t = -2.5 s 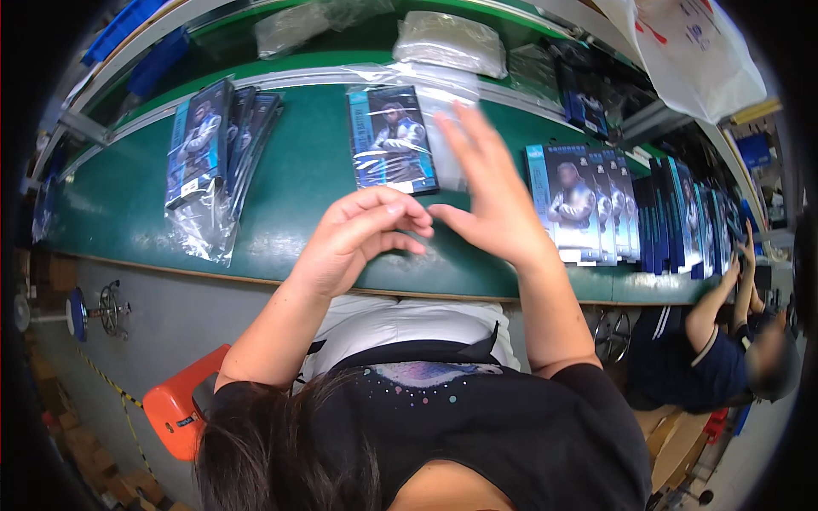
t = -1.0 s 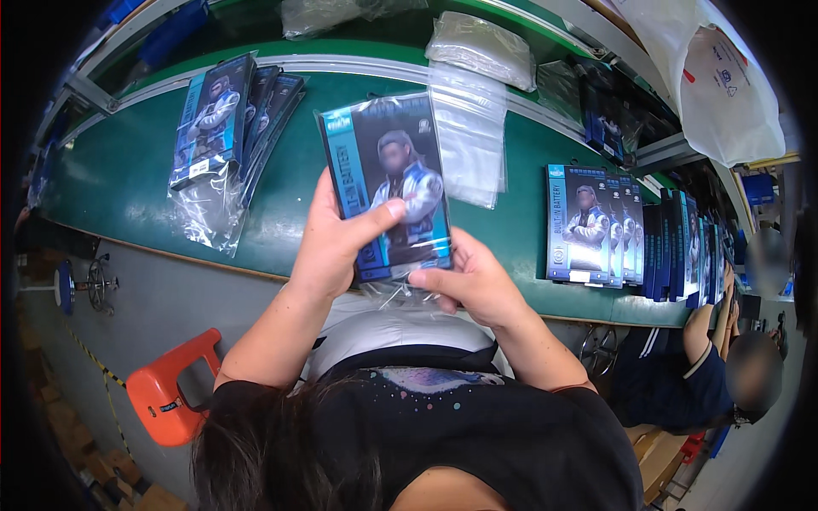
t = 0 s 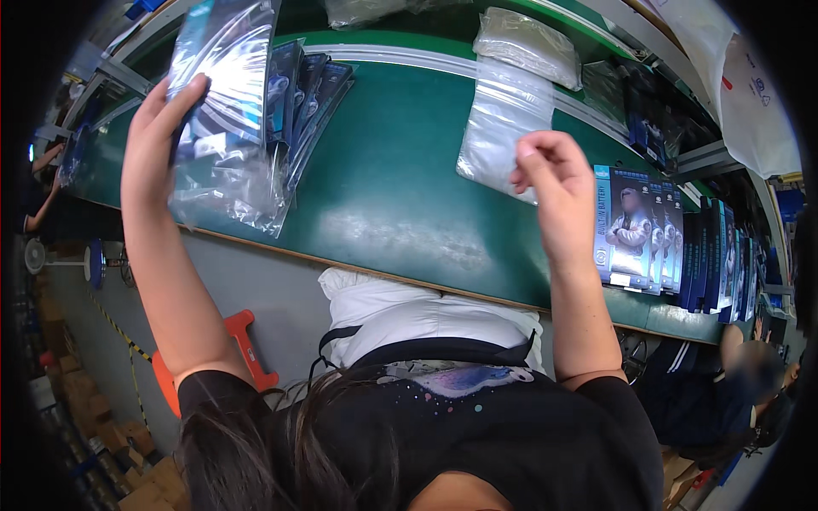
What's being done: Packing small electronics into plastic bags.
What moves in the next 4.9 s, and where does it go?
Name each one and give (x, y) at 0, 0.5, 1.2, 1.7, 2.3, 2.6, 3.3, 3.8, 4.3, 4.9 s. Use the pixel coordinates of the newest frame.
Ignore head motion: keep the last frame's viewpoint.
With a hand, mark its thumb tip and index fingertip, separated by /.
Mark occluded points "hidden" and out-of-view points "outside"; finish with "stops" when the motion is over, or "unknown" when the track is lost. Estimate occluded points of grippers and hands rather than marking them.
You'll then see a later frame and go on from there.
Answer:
bagged blue battery box: (224, 74) (286, 96) (244, 81) stops
folded white bundle of plastic bags: (362, 10) (362, 10) (384, 5) (365, 21) (413, 61) (435, 59) (440, 86) (436, 93) (430, 106) (467, 117)
crinkled clear outer wrapper: (390, 8) (390, 8) (413, 0) (399, 20) (433, 90) (452, 88) (454, 103) (450, 103) (449, 99) (486, 144)
single clear plastic bag: hidden hidden hidden hidden (499, 168) (492, 160) (555, 184) (555, 184) (596, 169) (565, 247)
left hand: (231, 72)/(235, 65) (267, 85)/(281, 83) (230, 164)/(200, 140) (189, 141)/(174, 135) (437, 85)/(419, 54) (448, 62)/(434, 59) (430, 88)/(424, 85) (403, 72)/(399, 67) (377, 40)/(373, 37) (481, 198)/(524, 108)
right hand: (529, 148)/(528, 144) (312, 58)/(351, 76) outside (449, 3)/(459, 17) (532, 173)/(550, 162) (503, 163)/(493, 127) (594, 150)/(615, 148) (578, 158)/(572, 134) (654, 180)/(657, 180) (619, 265)/(607, 267)

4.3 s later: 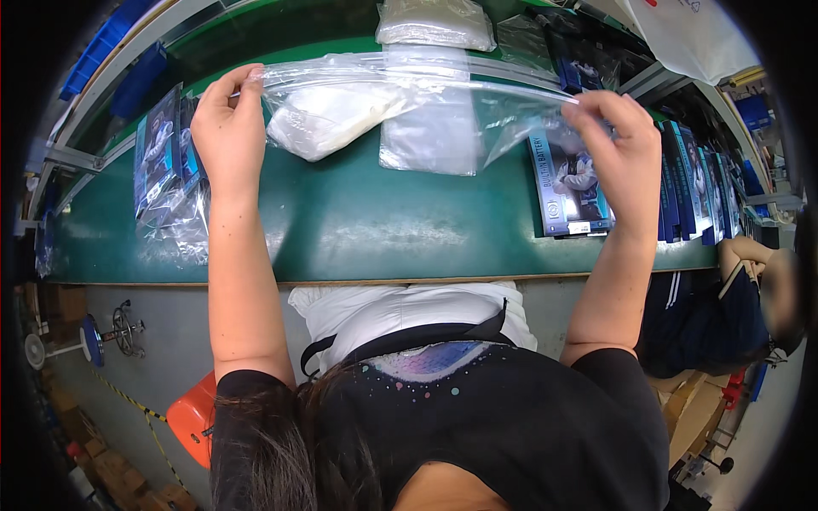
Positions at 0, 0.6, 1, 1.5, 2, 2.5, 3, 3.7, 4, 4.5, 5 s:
folded white bundle of plastic bags: (330, 115) (350, 117) (308, 88) (295, 92) (295, 92) (295, 92) (295, 92) (295, 92) (296, 91) (298, 94) (298, 100)
crinkled clear outer wrapper: (345, 102) (378, 137) (307, 117) (290, 128) (290, 128) (290, 128) (290, 128) (290, 128) (297, 124) (306, 133) (323, 116)
single clear plastic bag: (511, 121) (497, 212) (534, 327) (431, 127) (431, 107) (430, 114) (429, 95) (440, 107) stops
wrapped yellowish pack of plastic bags: (435, 23) (435, 23) (435, 23) (435, 23) (436, 22) (437, 20) (475, 7) (438, 29) (444, 37) stops
left hand: (258, 72)/(257, 69) (395, 189)/(400, 86) (283, 129)/(277, 75) (431, 194)/(445, 152) (447, 177)/(439, 124) (450, 211)/(448, 140) (457, 164)/(452, 113) (406, 178)/(398, 124) (296, 140)/(254, 126) (282, 135)/(259, 113) (321, 157)/(322, 141)
right hand: (577, 112)/(581, 112) (559, 214)/(548, 220) (608, 308)/(600, 289) (451, 67)/(413, 54) (470, 24)/(488, 13) outside/(456, 3) outside (406, 57)/(415, 29) (307, 137)/(315, 113) (336, 125)/(343, 100) (356, 134)/(329, 129)

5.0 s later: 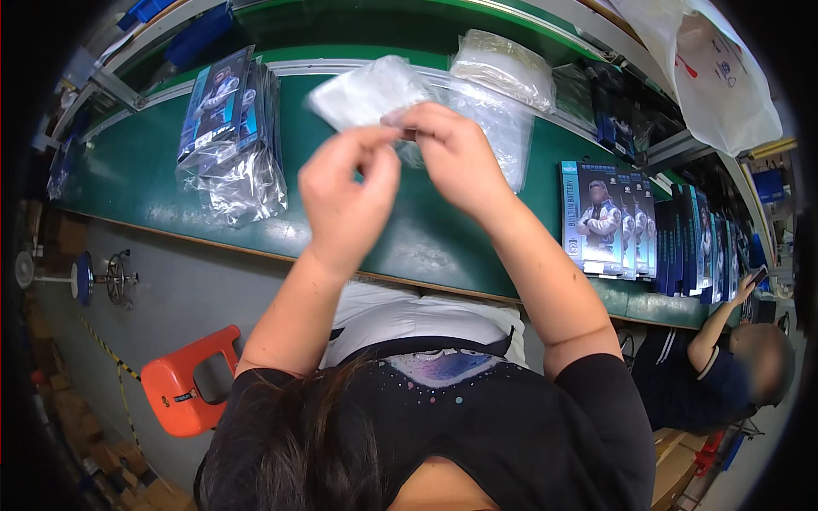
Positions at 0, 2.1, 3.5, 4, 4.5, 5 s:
folded white bundle of plastic bags: (371, 95) (452, 221) (385, 195) (395, 196) stops
crinkled clear outer wrapper: (394, 115) (133, 193) hidden hidden hidden hidden
left hand: (386, 150)/(392, 136) (49, 300)/(50, 270) (355, 216)/(356, 172) (349, 199)/(354, 164) (373, 235)/(359, 169) (532, 325)/(570, 320)
right hand: (419, 139)/(395, 128) (489, 206)/(474, 180) (572, 296)/(579, 294) (559, 286)/(566, 276) (498, 343)/(504, 340) (497, 343)/(491, 344)

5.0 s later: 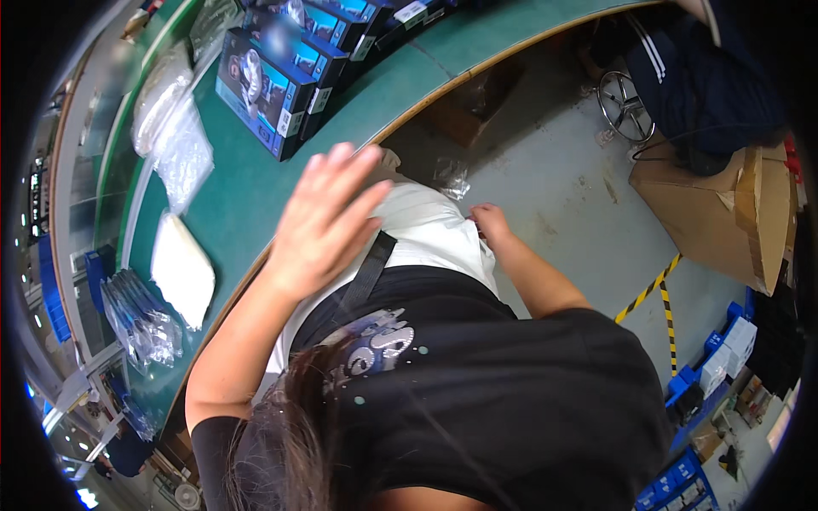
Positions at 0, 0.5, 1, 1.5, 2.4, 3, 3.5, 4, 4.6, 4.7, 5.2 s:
small clear plastic bag: (450, 178) (450, 178) (450, 178) (450, 178) (449, 180) (548, 159) (472, 243) (177, 330) (91, 304) (82, 281) (155, 262)
blue battery box: (258, 92) (258, 92) (258, 92) (258, 92) (258, 92) (258, 92) (258, 92) (258, 92) (258, 92) (258, 92) (232, 123)
left hand: (357, 218)/(373, 176) (409, 201)/(449, 166) (525, 53)/(571, 35) (366, 191)/(363, 184) (428, 107)/(444, 95) (508, 54)/(557, 30) (407, 231)/(429, 137) (158, 279)/(169, 270) (89, 291)/(85, 280) (87, 307)/(72, 304) (209, 225)/(196, 202)
right hand: (467, 209)/(467, 213) (516, 38)/(498, 43) (480, 207)/(475, 212) (430, 216)/(434, 216) (421, 197)/(423, 201) (528, 184)/(512, 163) (565, 247)/(542, 165) (275, 261)/(263, 240) (116, 227)/(113, 226) (88, 220)/(73, 223) (235, 158)/(219, 81)

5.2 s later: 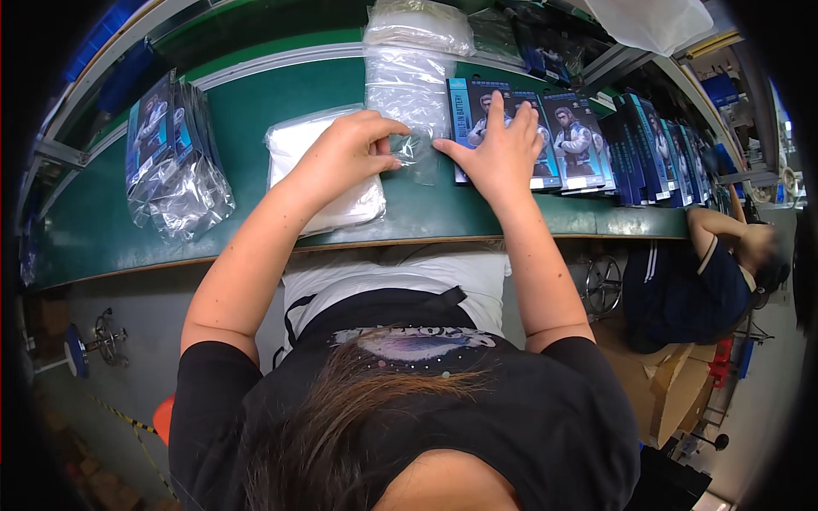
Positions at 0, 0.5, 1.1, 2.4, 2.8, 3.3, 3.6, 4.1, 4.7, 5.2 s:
small clear plastic bag: (414, 151) (431, 158) (444, 153) (546, 254) (531, 262) (516, 270) (508, 274) hidden hidden hidden
blue battery box: (482, 128) (539, 126) (470, 269) (487, 144) stops
left hand: (393, 165)/(407, 137) (407, 173)/(410, 154) (415, 158)/(415, 152) (350, 192)/(362, 169) (296, 226)/(306, 188) (289, 258)/(303, 202) (300, 211)/(294, 169) (284, 230)/(274, 208) (302, 285)/(301, 273) (316, 281)/(327, 275)
right hand: (443, 142)/(501, 95) (548, 129)/(537, 103) (490, 233)/(450, 201) (538, 263)/(534, 266) (508, 221)/(512, 224) (495, 260)/(495, 258) (492, 295)/(496, 292) (422, 260)/(410, 215) (350, 208)/(336, 155) (344, 196)/(333, 154)

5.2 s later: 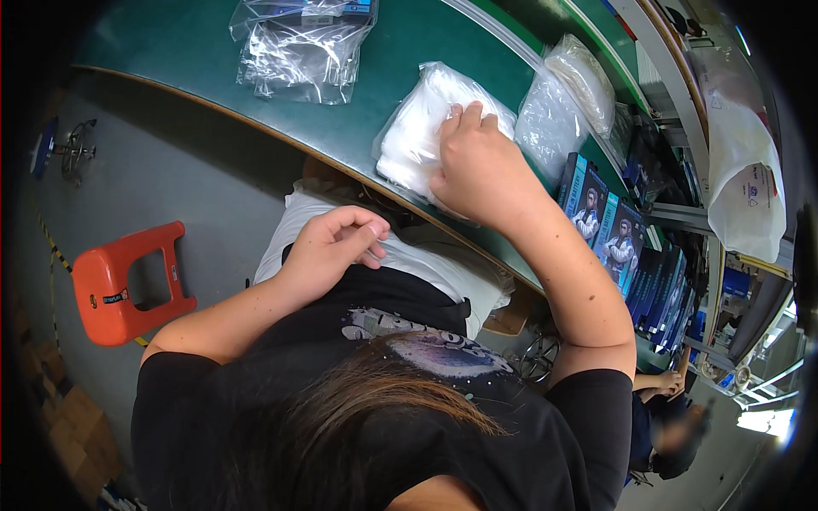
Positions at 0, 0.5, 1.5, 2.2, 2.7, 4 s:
folded white bundle of plastic bags: (437, 138) (441, 139) (488, 119) (492, 98) (503, 125) (423, 179)
left hand: (373, 227)/(383, 226) (401, 210)/(416, 224) (423, 158)/(403, 103) (457, 111)/(452, 44) (436, 130)/(444, 115) (358, 181)/(359, 168)
right hand: (448, 168)/(466, 126) (455, 150)/(461, 129) (548, 83)/(546, 73) (576, 69)/(556, 44) (611, 93)/(593, 61) (560, 159)/(578, 137)

